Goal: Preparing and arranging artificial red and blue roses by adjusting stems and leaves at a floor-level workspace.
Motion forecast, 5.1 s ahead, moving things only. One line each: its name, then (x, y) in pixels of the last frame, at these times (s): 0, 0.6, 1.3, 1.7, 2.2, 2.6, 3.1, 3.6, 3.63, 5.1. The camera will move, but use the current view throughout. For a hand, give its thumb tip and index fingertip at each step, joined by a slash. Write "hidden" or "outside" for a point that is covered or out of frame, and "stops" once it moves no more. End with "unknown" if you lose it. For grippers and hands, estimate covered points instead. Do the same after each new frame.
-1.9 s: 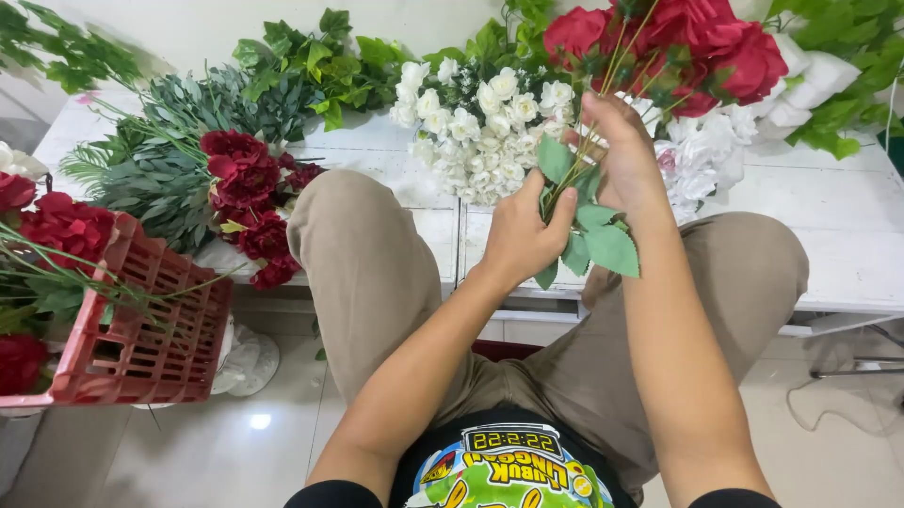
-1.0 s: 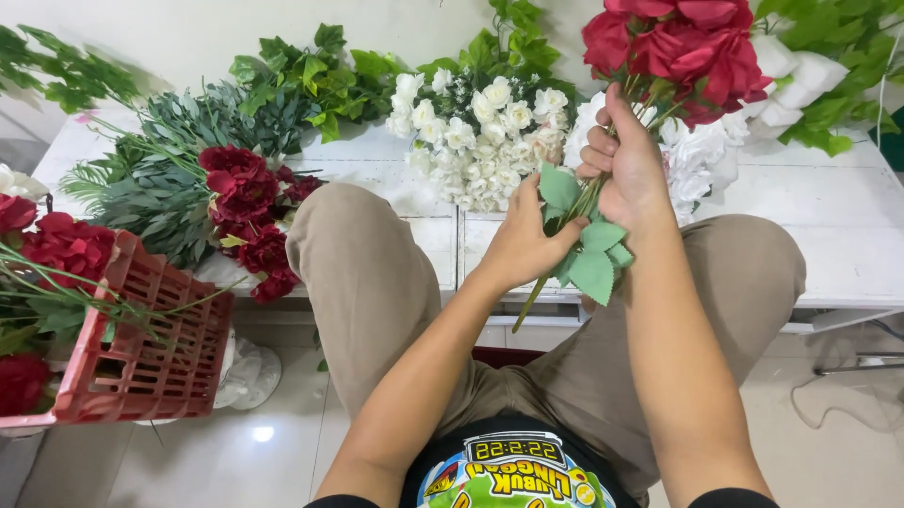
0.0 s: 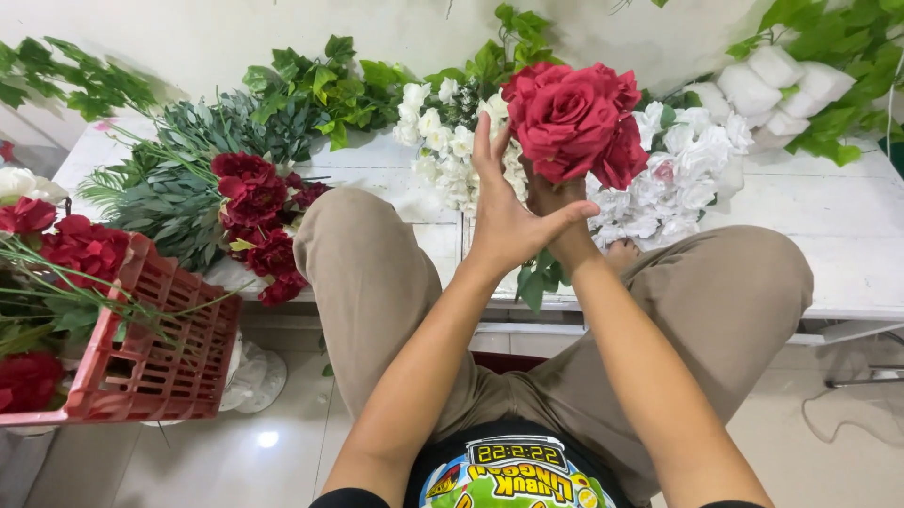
red rose bunch with pale green leaves: (568, 148) (552, 173) (504, 186) (370, 170) (313, 140) (308, 131) (301, 118) (324, 149) stops
left hand: (598, 210)/(476, 111) (562, 197)/(534, 166) (535, 252)/(483, 143) (391, 190)/(369, 167) (332, 153)/(327, 148) (341, 148)/(338, 141) (339, 149)/(322, 122) (348, 176)/(325, 156) (349, 178)/(326, 159) (123, 274)/(88, 261)
right hand: (562, 173)/(567, 183) (619, 269)/(608, 265) (554, 262)/(537, 259) (418, 158)/(404, 167) (368, 126)/(351, 140) (348, 136)/(345, 127) (346, 142)/(339, 121) (346, 136)/(365, 125) (346, 139)/(365, 127) (127, 271)/(100, 272)

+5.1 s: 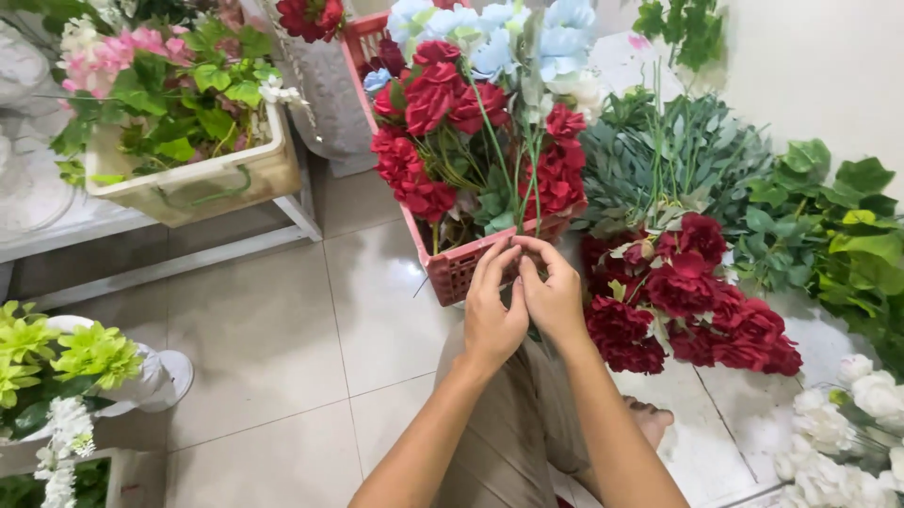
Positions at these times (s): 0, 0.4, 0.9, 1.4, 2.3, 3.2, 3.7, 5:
red rose bunch with long stem and green leaves: (452, 120) (452, 120) (470, 123) (431, 89) (440, 109) (896, 348) outside outside
left hand: (519, 278)/(520, 245) (470, 230)/(453, 194) (496, 206)/(487, 186) (486, 175)/(508, 159) (533, 263)/(512, 244) outside outside outside
right hand: (523, 263)/(514, 242) (488, 229)/(475, 208) (513, 246)/(506, 223) (551, 218)/(562, 188) (541, 227)/(522, 207) (903, 507)/(848, 469) outside outside

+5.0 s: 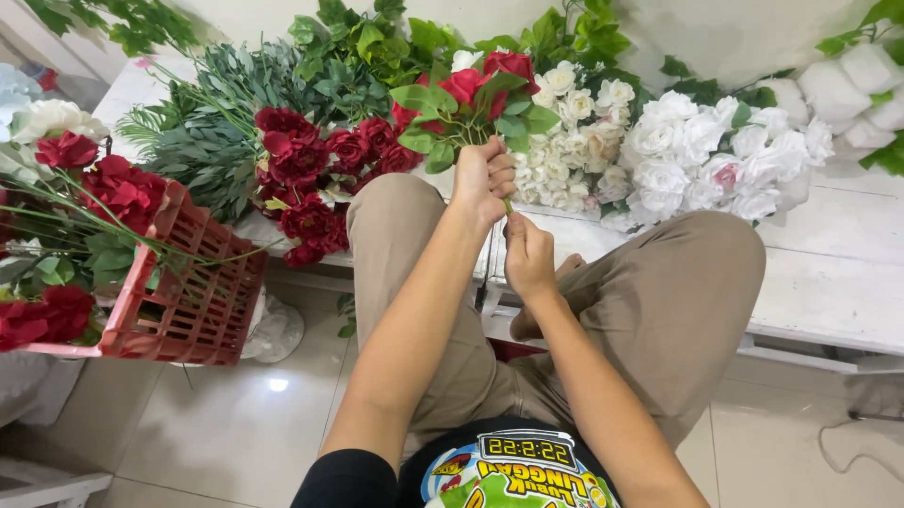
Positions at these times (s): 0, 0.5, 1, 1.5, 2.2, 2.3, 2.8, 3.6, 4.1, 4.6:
red rose bunch with long stem and green leaves: (473, 124) (457, 104) (490, 96) (447, 92) (459, 90) (467, 95) (474, 85) (538, 91) (542, 118) (554, 125)
left hand: (489, 134)/(498, 148) (479, 132)/(488, 147) (505, 127)/(514, 147) (477, 113)/(481, 129) (488, 116)/(485, 140) (494, 122)/(494, 143) (502, 129)/(510, 125) (565, 140)/(563, 141) (552, 150)/(565, 174) (552, 163)/(532, 164)
right hand: (518, 211)/(507, 250) (507, 212)/(494, 249) (495, 210)/(486, 241) (518, 227)/(495, 256) (513, 228)/(495, 256) (517, 209)/(494, 236) (509, 191)/(489, 221) (572, 122)/(561, 129) (578, 146)/(568, 153) (584, 151)/(568, 164)

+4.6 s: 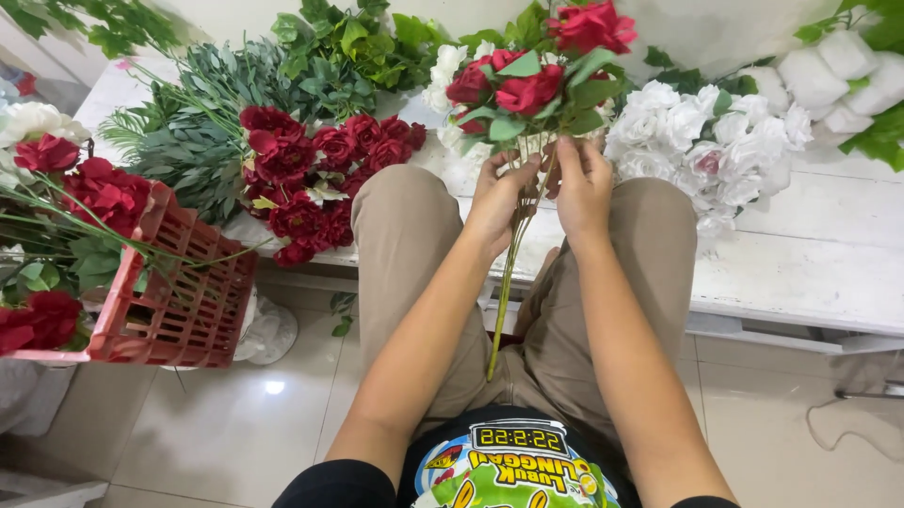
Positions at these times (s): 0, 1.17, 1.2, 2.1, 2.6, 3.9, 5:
red rose bunch with long stem and green leaves: (537, 116) (541, 124) (543, 124) (544, 128) (537, 125) (482, 121) (514, 127)
left hand: (535, 153)/(516, 155) (553, 163)/(498, 159) (555, 163)/(499, 158) (566, 174)/(513, 162) (550, 166)/(501, 156) (501, 147)/(466, 147) (519, 167)/(506, 143)
right hand: (567, 141)/(552, 154) (567, 146)/(560, 139) (568, 145)/(561, 139) (606, 137)/(583, 123) (586, 145)/(629, 122) (511, 253)/(510, 254) (543, 140)/(540, 134)

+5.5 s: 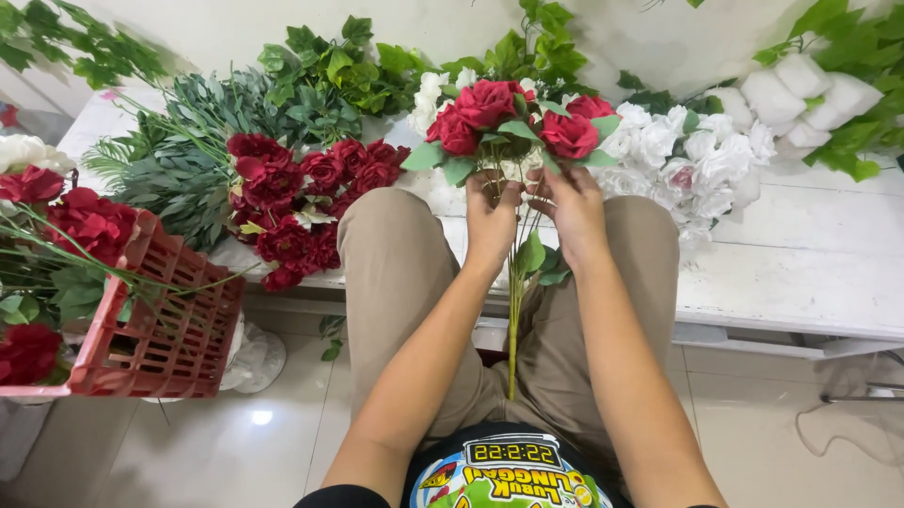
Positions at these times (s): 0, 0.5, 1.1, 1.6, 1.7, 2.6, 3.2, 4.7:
red rose bunch with long stem and green leaves: (514, 158) (510, 161) (503, 159) (499, 166) (500, 168) (508, 162) (534, 165) (529, 164)
left hand: (512, 187)/(499, 177) (506, 187)/(490, 165) (518, 186)/(492, 171) (507, 187)/(504, 178) (505, 187)/(503, 178) (495, 194)/(506, 171) (535, 197)/(539, 191) (519, 195)/(512, 183)
right hand: (548, 164)/(547, 166) (524, 252)/(533, 256) (523, 278)/(528, 280) (523, 286)/(526, 289) (521, 288)/(526, 293) (529, 257)/(536, 233) (545, 178)/(553, 176) (570, 191)/(570, 179)

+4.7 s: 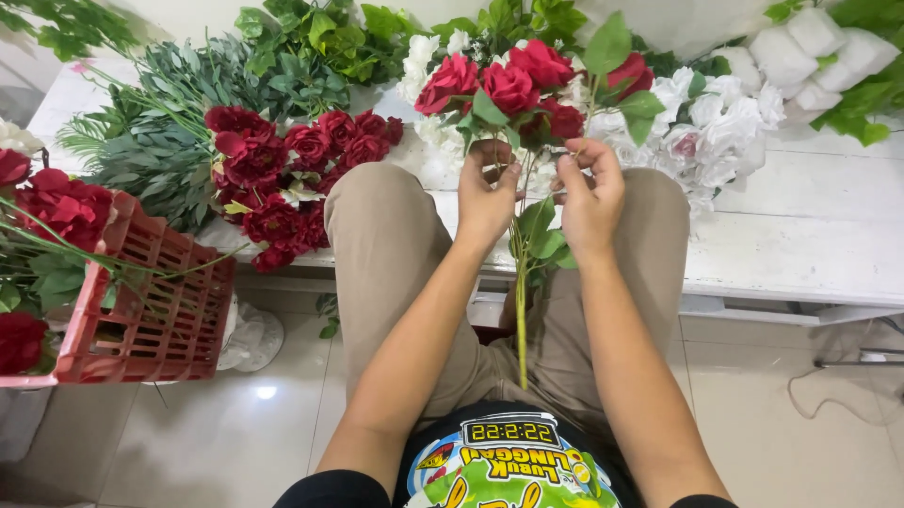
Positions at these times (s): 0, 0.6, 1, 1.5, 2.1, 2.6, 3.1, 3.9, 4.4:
red rose bunch with long stem and green leaves: (525, 130) (520, 124) (512, 131) (531, 128) (533, 131) (534, 127) (522, 129) (509, 146) (509, 145)
left hand: (515, 164)/(508, 151) (505, 160)/(512, 149) (503, 171)/(516, 149) (528, 158)/(525, 164) (530, 158)/(534, 161) (549, 165)/(548, 141) (523, 157)/(515, 156) (535, 170)/(529, 164) (511, 174)/(520, 158)
right hand: (569, 158)/(570, 146) (557, 159)/(560, 142) (600, 144)/(580, 130) (577, 140)/(575, 143) (545, 156)/(550, 153) (552, 154)/(544, 154) (512, 193)/(506, 193) (501, 280)/(509, 270) (512, 318)/(525, 321)

